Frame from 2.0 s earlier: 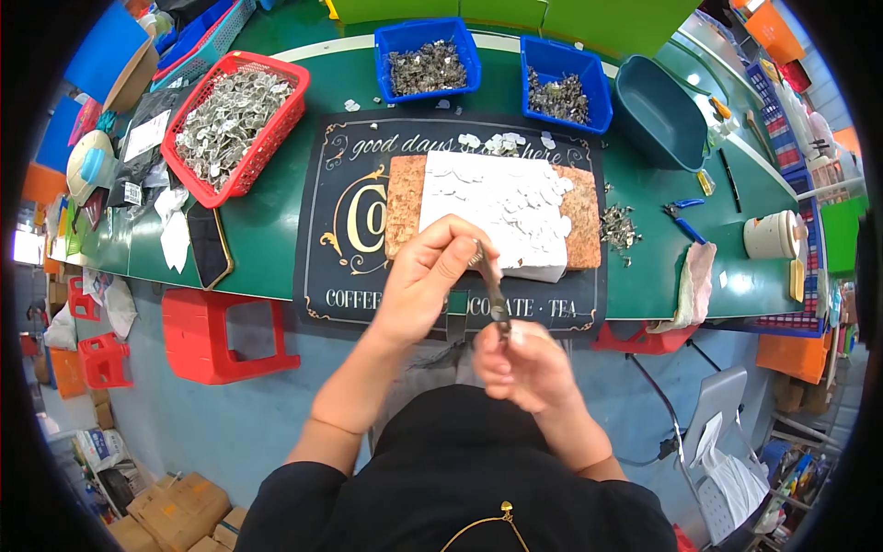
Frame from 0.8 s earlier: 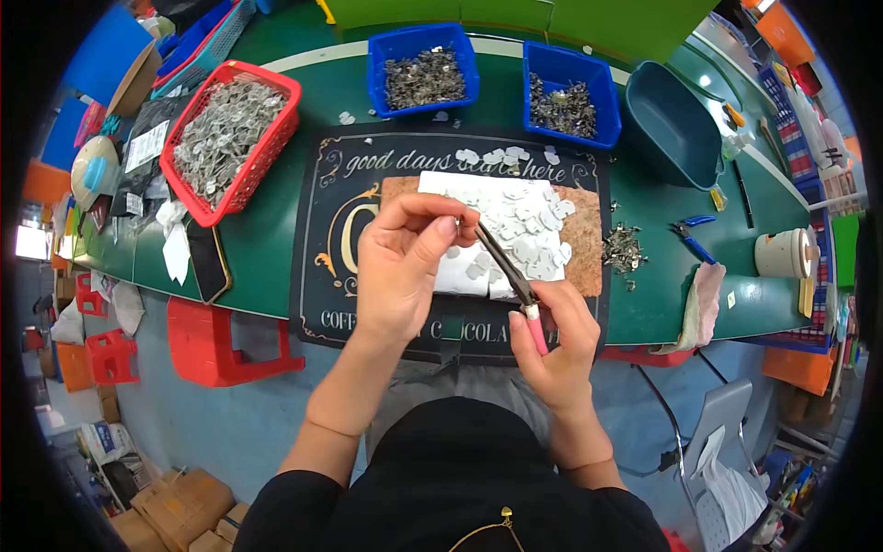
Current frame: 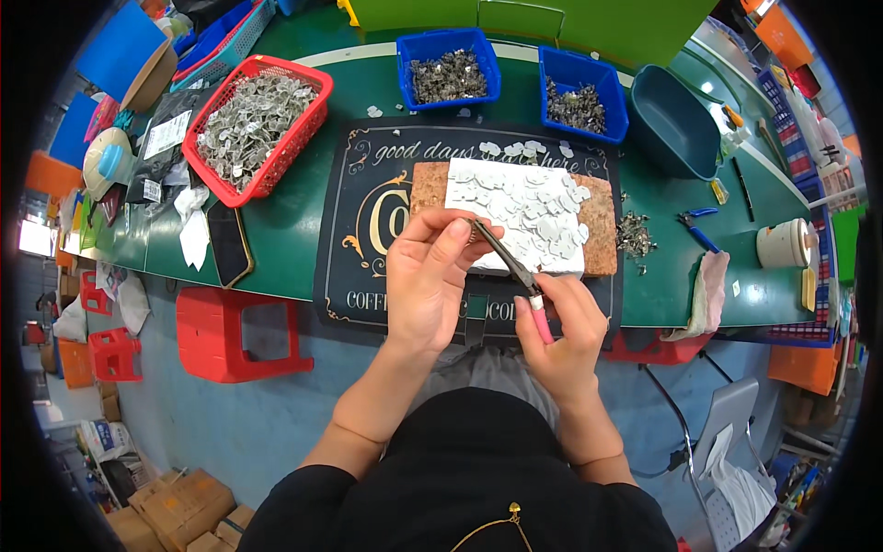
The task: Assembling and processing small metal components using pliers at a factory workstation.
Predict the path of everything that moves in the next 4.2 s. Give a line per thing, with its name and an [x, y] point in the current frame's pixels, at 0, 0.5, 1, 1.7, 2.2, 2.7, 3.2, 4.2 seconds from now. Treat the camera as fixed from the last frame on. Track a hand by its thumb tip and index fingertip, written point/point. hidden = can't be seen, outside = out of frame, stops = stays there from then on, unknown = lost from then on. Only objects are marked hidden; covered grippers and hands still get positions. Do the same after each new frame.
pink-handled pliers: [533, 293] [531, 297] [521, 302] [639, 295] [681, 285] [641, 260] [551, 285] [509, 304]
small metal component: [472, 225] [476, 229] [474, 233] [469, 160] hidden hidden hidden hidden
small metal component: hidden hidden hidden hidden hidden [532, 150] [489, 221] [452, 243]
left hand: [457, 225]/[465, 214] [459, 220]/[474, 239] [457, 223]/[488, 240] [484, 170]/[490, 165] [526, 163]/[533, 157] [535, 155]/[531, 142] [481, 219]/[488, 198] [443, 240]/[455, 253]
right hand: [528, 299]/[539, 279] [516, 310]/[515, 293] [510, 317]/[503, 307] [629, 304]/[620, 300] [674, 296]/[679, 284] [622, 271]/[629, 247] [549, 298]/[560, 275] [499, 316]/[495, 308]

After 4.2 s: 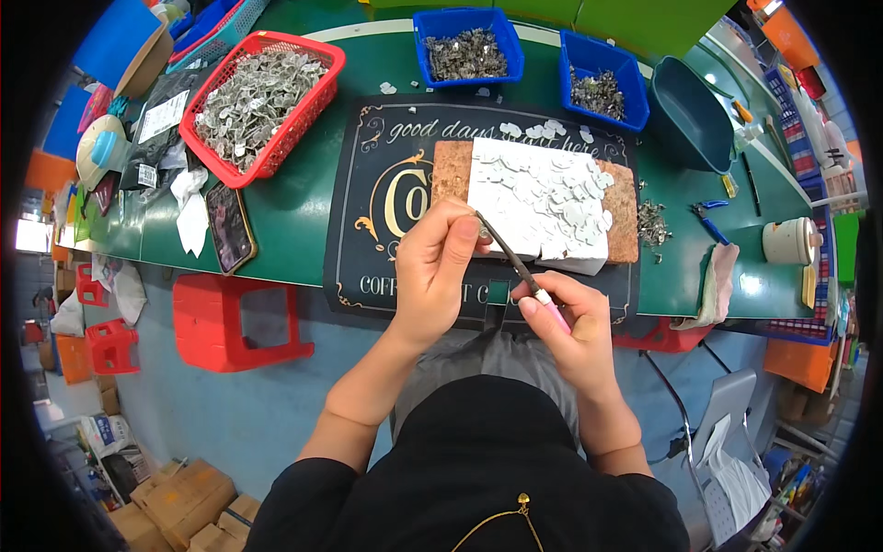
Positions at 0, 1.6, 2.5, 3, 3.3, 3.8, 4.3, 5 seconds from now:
pink-handled pliers: [535, 290] [694, 238] [688, 143] [662, 199] [595, 271] [560, 319] [551, 302] [540, 312]
small metal component: hidden [528, 151] [525, 152] [539, 123] [521, 182] [503, 243] [493, 232] [489, 247]
left hand: [474, 222]/[483, 236] [486, 103]/[488, 94] [501, 157]/[517, 154] [539, 124]/[544, 109] [516, 185]/[517, 169] [510, 259]/[500, 253] [485, 229]/[494, 240] [486, 236]/[510, 248]
right hand: [526, 302]/[520, 294] [678, 261]/[686, 250] [684, 186]/[691, 169] [645, 239]/[651, 206] [583, 301]/[589, 266] [547, 337]/[551, 303] [546, 323]/[536, 294] [533, 332]/[517, 314]

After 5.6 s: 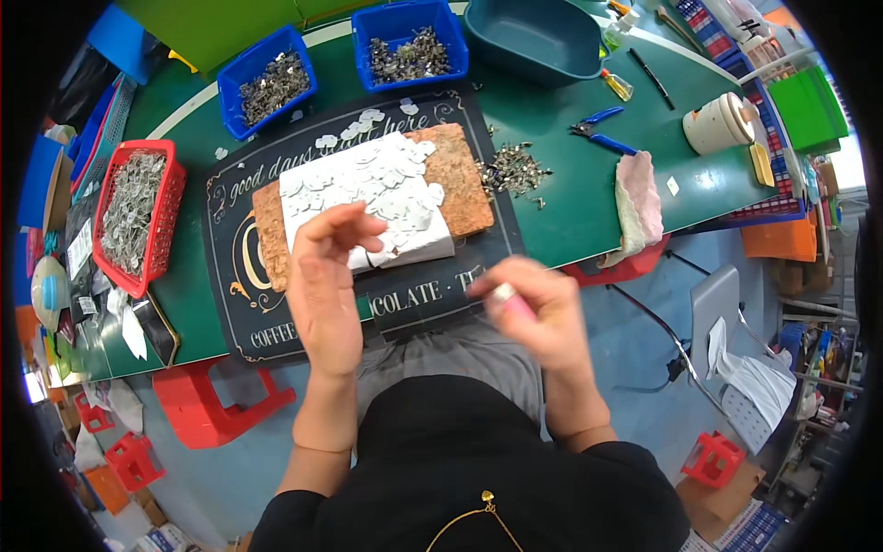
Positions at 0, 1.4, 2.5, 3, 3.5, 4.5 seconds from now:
pink-handled pliers: [502, 294] [601, 172] stops

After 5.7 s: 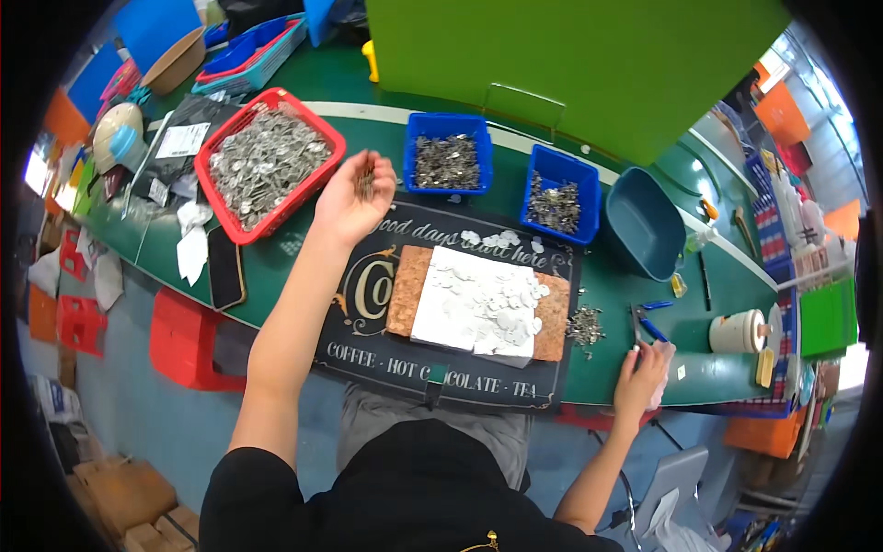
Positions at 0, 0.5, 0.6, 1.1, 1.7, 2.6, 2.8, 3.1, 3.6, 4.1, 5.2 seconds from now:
pink-handled pliers: [637, 342] [620, 349] [625, 351] [614, 351] [617, 349] [612, 352] [615, 353] [615, 357] [413, 408] [420, 407] [432, 391]
handful of small metal parts: [364, 181] [361, 229] [384, 234] [418, 262] [463, 300] stops
small metal component: hidden hidden hidden hidden hidden hidden hidden [359, 273] [366, 357] [377, 350] [384, 369]
left hand: [368, 150]/[373, 153] [357, 202]/[359, 205] [380, 203]/[383, 218] [506, 296]/[490, 289] [417, 238]/[426, 228] [348, 265]/[350, 261] [361, 273]/[361, 266] [355, 281]/[352, 270] [358, 368]/[360, 346] [373, 366]/[368, 345] [377, 348]/[380, 381]
right hand: [637, 353]/[648, 343] [614, 345]/[625, 342] [616, 346]/[625, 344] [611, 343]/[623, 341] [617, 347]/[631, 345] [600, 342]/[611, 336] [606, 344]/[617, 339] [611, 348]/[622, 344] [422, 398]/[432, 382] [424, 399]/[430, 388] [455, 388]/[454, 377]

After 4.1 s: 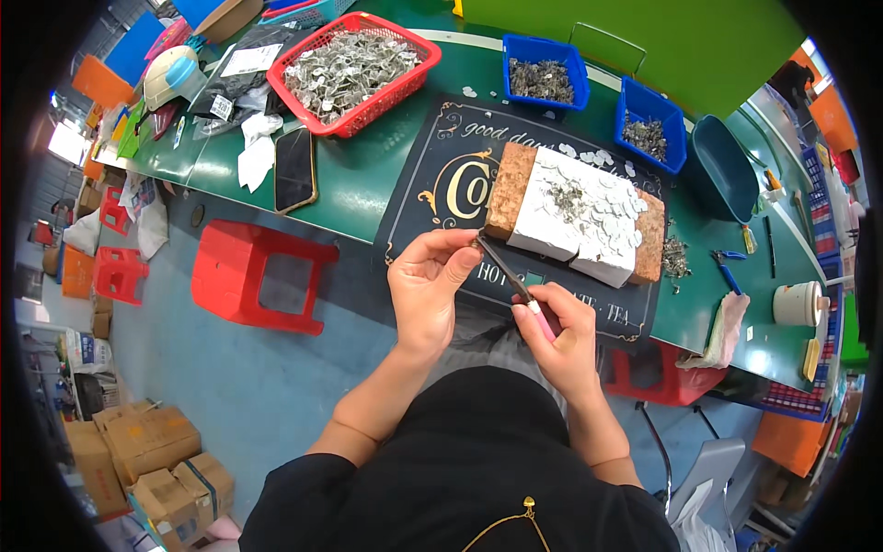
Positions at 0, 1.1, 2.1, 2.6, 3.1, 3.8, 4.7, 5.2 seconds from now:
pink-handled pliers: [530, 301] [543, 290] [542, 310] [544, 311] [544, 310] [538, 309] [538, 315] [550, 301]
small metal component: [476, 241] [478, 268] [492, 263] [493, 265] [493, 269] [491, 271] [492, 268] hidden
left hand: [474, 254]/[469, 232] [476, 239]/[477, 276] [486, 263]/[493, 271] [489, 265]/[492, 277] [484, 265]/[511, 252] unknown
right hand: [519, 307]/[526, 297] [550, 303]/[554, 285] [531, 330]/[529, 317] [533, 331]/[529, 328] [535, 326]/[528, 333] [532, 327]/[521, 332] [528, 330]/[521, 331] [547, 315]/[558, 302]

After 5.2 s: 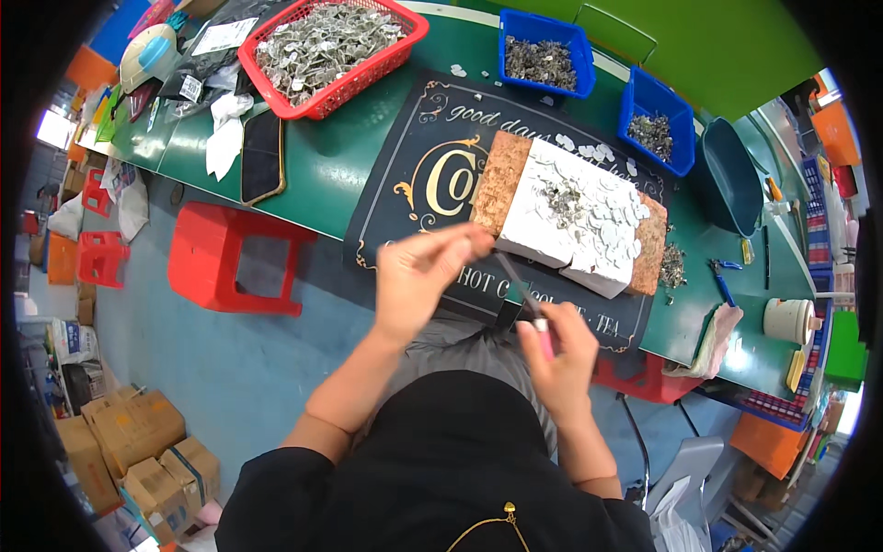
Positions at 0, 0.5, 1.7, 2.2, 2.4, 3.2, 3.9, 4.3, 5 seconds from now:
pink-handled pliers: [535, 315] [709, 309] [710, 306] [701, 301] stops
left hand: [464, 236]/[475, 224] [439, 348]/[442, 338] [490, 345]/[494, 338] [490, 346]/[491, 338] [388, 352]/[389, 335] [349, 370]/[351, 379] [447, 338]/[441, 306] [489, 305]/[487, 277] [509, 313]/[505, 299]
right hand: [531, 324]/[544, 311] [698, 311]/[711, 308] [700, 313]/[715, 312] [684, 307]/[702, 301] [680, 332]/[696, 320] [712, 360]/[708, 343] [536, 352]/[547, 338] [543, 298]/[556, 276] [598, 301]/[611, 280]

